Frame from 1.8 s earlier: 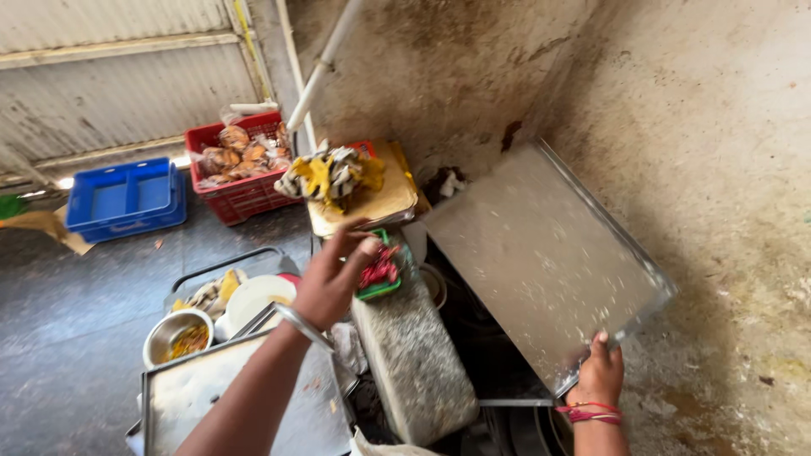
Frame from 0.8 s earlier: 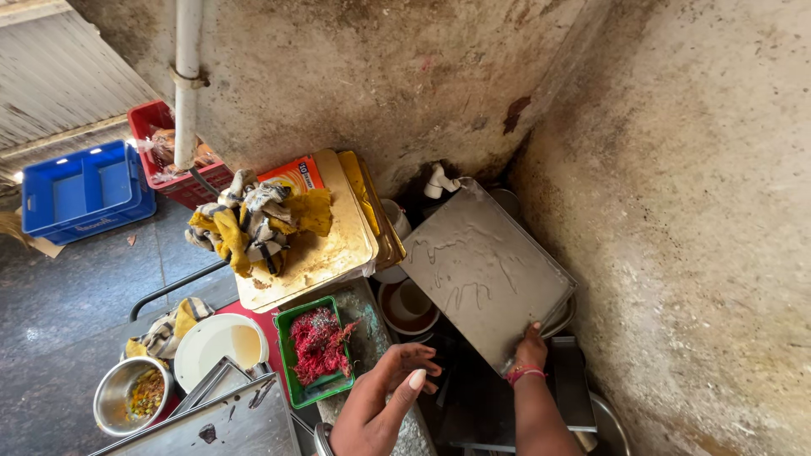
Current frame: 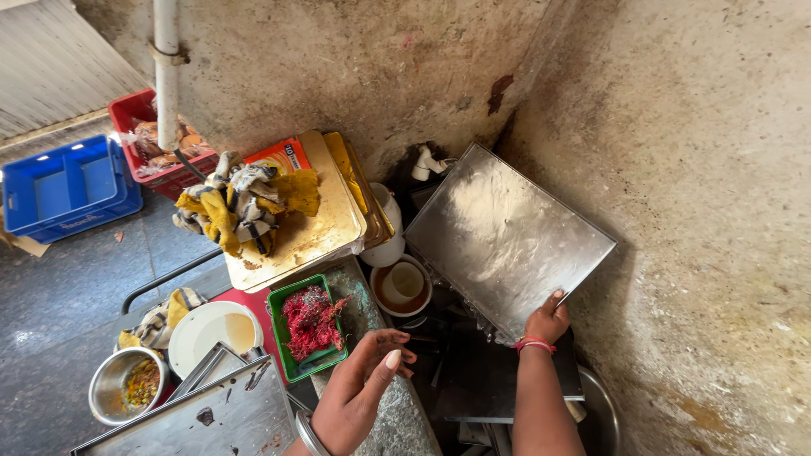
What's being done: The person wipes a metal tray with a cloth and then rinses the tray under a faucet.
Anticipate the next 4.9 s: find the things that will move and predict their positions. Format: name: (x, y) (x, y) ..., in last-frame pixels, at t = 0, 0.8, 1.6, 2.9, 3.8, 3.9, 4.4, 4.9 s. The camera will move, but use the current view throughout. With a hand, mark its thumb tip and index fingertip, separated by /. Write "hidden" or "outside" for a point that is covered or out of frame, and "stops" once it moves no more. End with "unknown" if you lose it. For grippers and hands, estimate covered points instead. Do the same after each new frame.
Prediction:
rectangular metal tray: (509, 242) (492, 257) (483, 237) (488, 240) (494, 252) (510, 246) (535, 237) (475, 301)
left hand: (396, 352)/(409, 339) (451, 366)/(445, 350) (465, 261)/(465, 272) (427, 391)/(437, 381) (406, 372)/(422, 368) (388, 380)/(406, 373) outside/(309, 455) outside
right hand: (561, 288)/(545, 295) (553, 298)/(538, 305) (570, 318)/(587, 291) (551, 281)/(527, 280) (555, 305)/(533, 294) (567, 312)/(545, 293) (591, 325)/(589, 321) (510, 266)/(525, 259)

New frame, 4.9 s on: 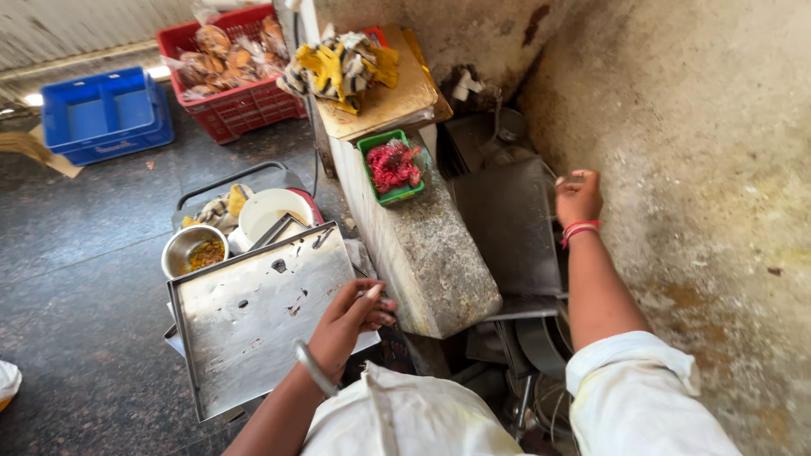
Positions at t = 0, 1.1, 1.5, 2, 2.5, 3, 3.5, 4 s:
rectangular metal tray: (504, 234) (486, 254) (606, 236) (471, 290) (442, 273) (450, 268) (450, 268) (442, 266)
red scrubbing cloth: (393, 166) (393, 166) (393, 166) (393, 166) (393, 166) (374, 172) (385, 153) (487, 197)
left hand: (372, 293)/(382, 290) (392, 306)/(401, 304) (426, 288)/(431, 285) (356, 296)/(349, 277) (340, 284)/(327, 265) (375, 222)/(334, 180) (393, 188)/(368, 147) (353, 258)/(301, 224)
right hand: (554, 181)/(568, 177) (547, 237)/(549, 237) (671, 279)/(671, 271) (492, 356)/(496, 340) (513, 273)/(531, 262) (384, 177)/(369, 171) (379, 155)/(377, 147) (489, 191)/(488, 179)

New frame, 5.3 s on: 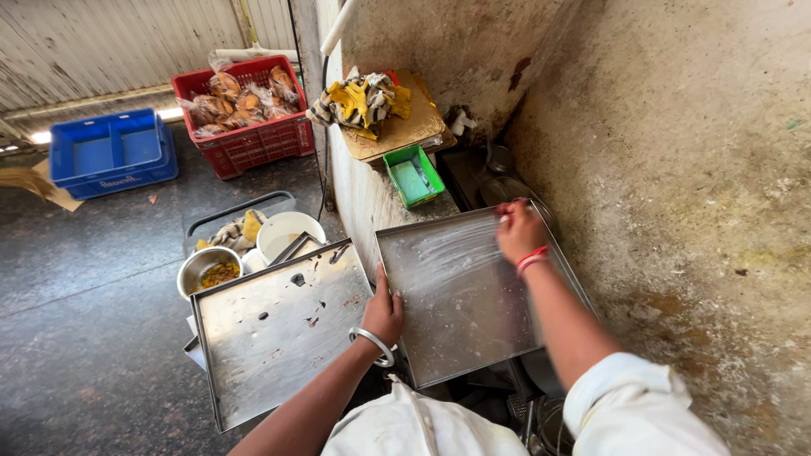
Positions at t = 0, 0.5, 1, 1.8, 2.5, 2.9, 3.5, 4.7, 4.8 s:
rectangular metal tray: (475, 291) (487, 272) (476, 287) (468, 278) (471, 287) (469, 283) (465, 268) (479, 280) (477, 280)
red scrubbing cloth: (509, 210) (412, 307) (409, 282) (432, 327) (509, 212) (522, 237) (520, 231) (453, 218) (397, 238)
left hand: (398, 295)/(376, 262) (395, 276)/(395, 275) (393, 271)/(375, 248) (391, 268)/(370, 235) (394, 269)/(373, 237) (394, 263)/(373, 234) (393, 255)/(369, 225) (396, 268)/(374, 233) (396, 269)/(373, 235)
right hand: (505, 215)/(505, 211) (424, 323)/(410, 302) (419, 308)/(406, 290) (433, 351)/(432, 338) (494, 223)/(493, 218) (507, 240)/(502, 237) (515, 238)/(507, 223) (437, 230)/(443, 223) (413, 249)/(407, 237)

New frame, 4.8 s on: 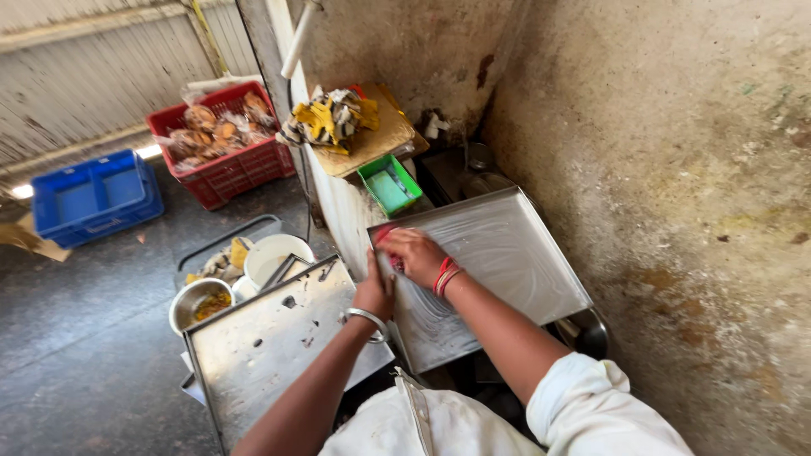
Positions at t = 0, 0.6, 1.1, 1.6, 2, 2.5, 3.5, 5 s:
rectangular metal tray: (476, 272) (475, 266) (473, 274) (561, 237) (538, 225) (515, 228) (552, 176) (524, 186)
red scrubbing cloth: (389, 244) (435, 318) (603, 323) (628, 214) (581, 198) (555, 192) (682, 20) (658, 44)
left hand: (392, 276)/(365, 246) (392, 272)/(371, 243) (413, 321)/(419, 309) (521, 233)/(507, 209) (496, 232)/(484, 221) (474, 243)/(461, 229) (504, 155)/(474, 155) (425, 199)/(411, 171)
right hand: (405, 253)/(397, 242) (456, 333)/(438, 322) (630, 321)/(616, 300) (668, 199)/(642, 191) (612, 162)/(596, 168) (580, 167)/(577, 163) outside outside/(669, 23)

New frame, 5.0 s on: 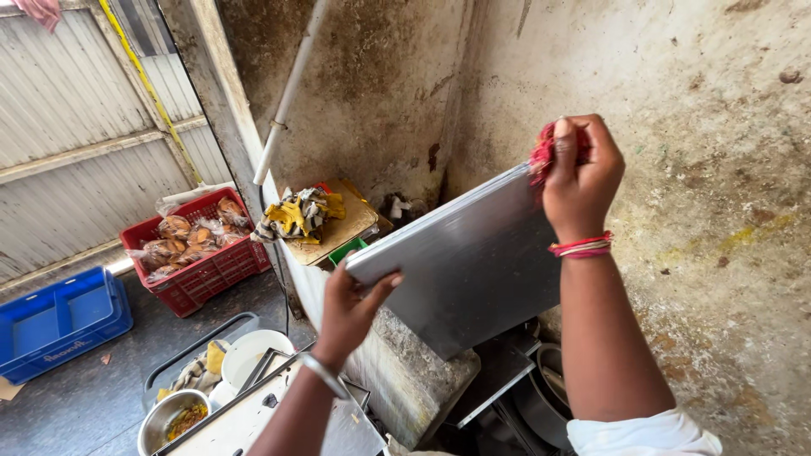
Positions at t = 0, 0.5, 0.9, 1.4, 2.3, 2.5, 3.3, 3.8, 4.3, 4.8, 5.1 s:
rectangular metal tray: (475, 260) (399, 262) (409, 268) (383, 247) (369, 242) (377, 239) (358, 241) (349, 241) (361, 245) (371, 260) (354, 255)
red scrubbing cloth: (549, 152) (478, 236) (438, 214) (493, 226) (430, 297) (385, 238) (429, 244) (429, 258) (437, 186) (362, 148) (456, 213)
left hand: (396, 277)/(383, 256) (358, 212)/(332, 235) (365, 220)/(340, 238) (301, 216)/(300, 222) (313, 202)/(303, 222) (331, 197)/(318, 215) (329, 209)/(308, 228) (314, 209)/(289, 227) (316, 232)/(295, 244) (346, 243)/(308, 240) (322, 257)/(296, 256)
right hand: (566, 119)/(553, 138) (499, 212)/(492, 211) (458, 194)/(455, 193) (504, 220)/(502, 206) (411, 302)/(418, 268) (378, 262)/(379, 230) (405, 246)/(410, 212) (411, 251)/(416, 227) (417, 194)/(420, 162) (342, 178)/(336, 144) (445, 217)/(452, 191)

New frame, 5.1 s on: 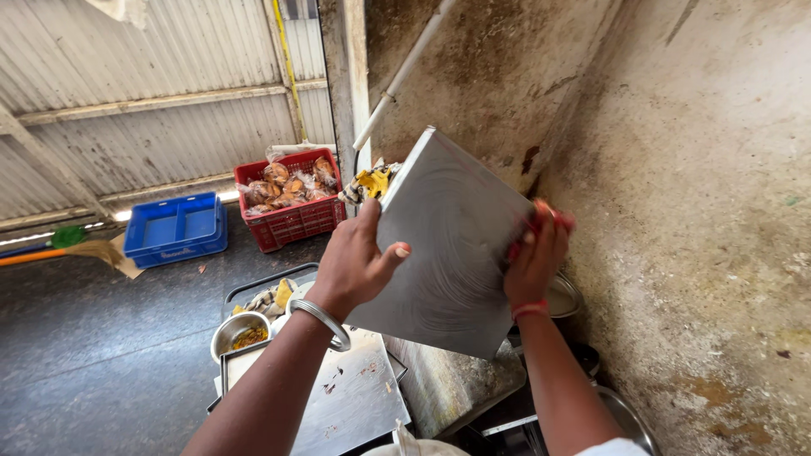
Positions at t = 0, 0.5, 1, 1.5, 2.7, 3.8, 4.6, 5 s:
rectangular metal tray: (437, 251) (439, 254) (469, 255) (448, 284) (521, 260) (537, 318) (533, 298) (509, 286)
red scrubbing cloth: (539, 228) (393, 288) (503, 193) (565, 268) hidden (356, 310) (356, 310) hidden
left hand: (410, 247)/(377, 237) (402, 216)/(366, 226) (445, 232)/(401, 233) (367, 293)/(352, 290) (487, 331)/(484, 309) (483, 228)/(475, 237) (489, 220)/(483, 216) (487, 214)/(484, 213)
right hand: (531, 231)/(544, 206) (378, 322)/(384, 281) (501, 213)/(515, 185) (586, 246)/(568, 260) (592, 278)/(582, 262) (577, 328)/(581, 333) (572, 310)/(567, 312) (554, 292)/(544, 293)

